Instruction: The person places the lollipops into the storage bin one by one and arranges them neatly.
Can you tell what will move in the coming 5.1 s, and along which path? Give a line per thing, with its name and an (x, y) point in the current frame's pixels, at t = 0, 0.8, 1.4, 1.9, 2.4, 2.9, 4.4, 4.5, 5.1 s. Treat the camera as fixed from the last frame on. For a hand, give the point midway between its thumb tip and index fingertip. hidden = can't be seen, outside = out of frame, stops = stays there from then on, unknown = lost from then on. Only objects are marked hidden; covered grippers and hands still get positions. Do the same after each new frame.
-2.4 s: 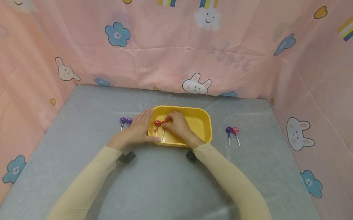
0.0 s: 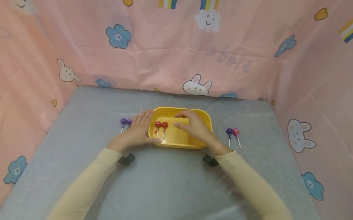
right hand: (180, 120) (201, 115) (220, 115) (228, 117) (233, 121) (234, 124) (233, 129) stops

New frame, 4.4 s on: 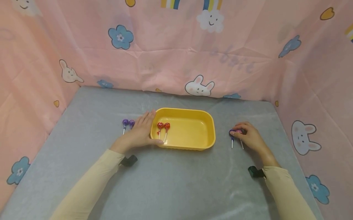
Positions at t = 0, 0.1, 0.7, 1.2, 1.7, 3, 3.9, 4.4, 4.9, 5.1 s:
purple lollipop: (232, 136) (232, 136) (232, 136) (232, 136) (232, 136) (229, 128) (222, 121) (216, 120) (211, 118) (208, 118)
right hand: (236, 131) (236, 131) (236, 131) (236, 131) (236, 131) (233, 122) (225, 116) (220, 114) (214, 113) (211, 113)

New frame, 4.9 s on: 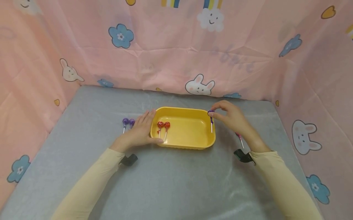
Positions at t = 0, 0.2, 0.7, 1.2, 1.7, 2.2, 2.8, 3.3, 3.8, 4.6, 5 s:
purple lollipop: (211, 117) (208, 117) (202, 116) (196, 116) (190, 116) (185, 116) (181, 119) (178, 120) (176, 121) (174, 124) (174, 126)
right hand: (214, 112) (211, 112) (205, 112) (199, 112) (193, 112) (189, 112) (185, 114) (182, 116) (180, 117) (178, 119) (178, 121)

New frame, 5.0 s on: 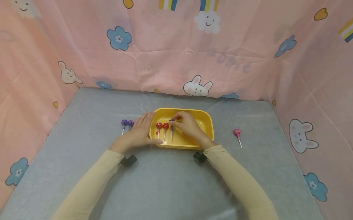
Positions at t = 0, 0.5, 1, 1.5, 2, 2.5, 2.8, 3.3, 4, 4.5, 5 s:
right hand: (176, 121) (176, 123) (176, 124) (176, 125) (176, 126) (176, 126) (176, 126) (176, 125) (178, 121) (184, 118) (199, 114)

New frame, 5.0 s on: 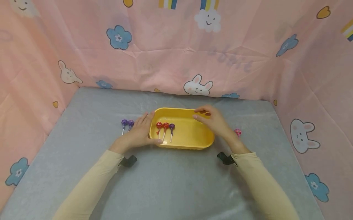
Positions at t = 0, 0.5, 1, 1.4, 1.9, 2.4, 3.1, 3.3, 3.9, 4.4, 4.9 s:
pink lollipop: (239, 134) (239, 134) (239, 134) (239, 134) (239, 134) (238, 136) (239, 136) (238, 136) (238, 134) (235, 130) (230, 127)
right hand: (199, 114) (217, 111) (231, 114) (237, 119) (239, 126) (241, 130) (241, 132) (240, 132) (240, 129) (238, 126) (233, 122)

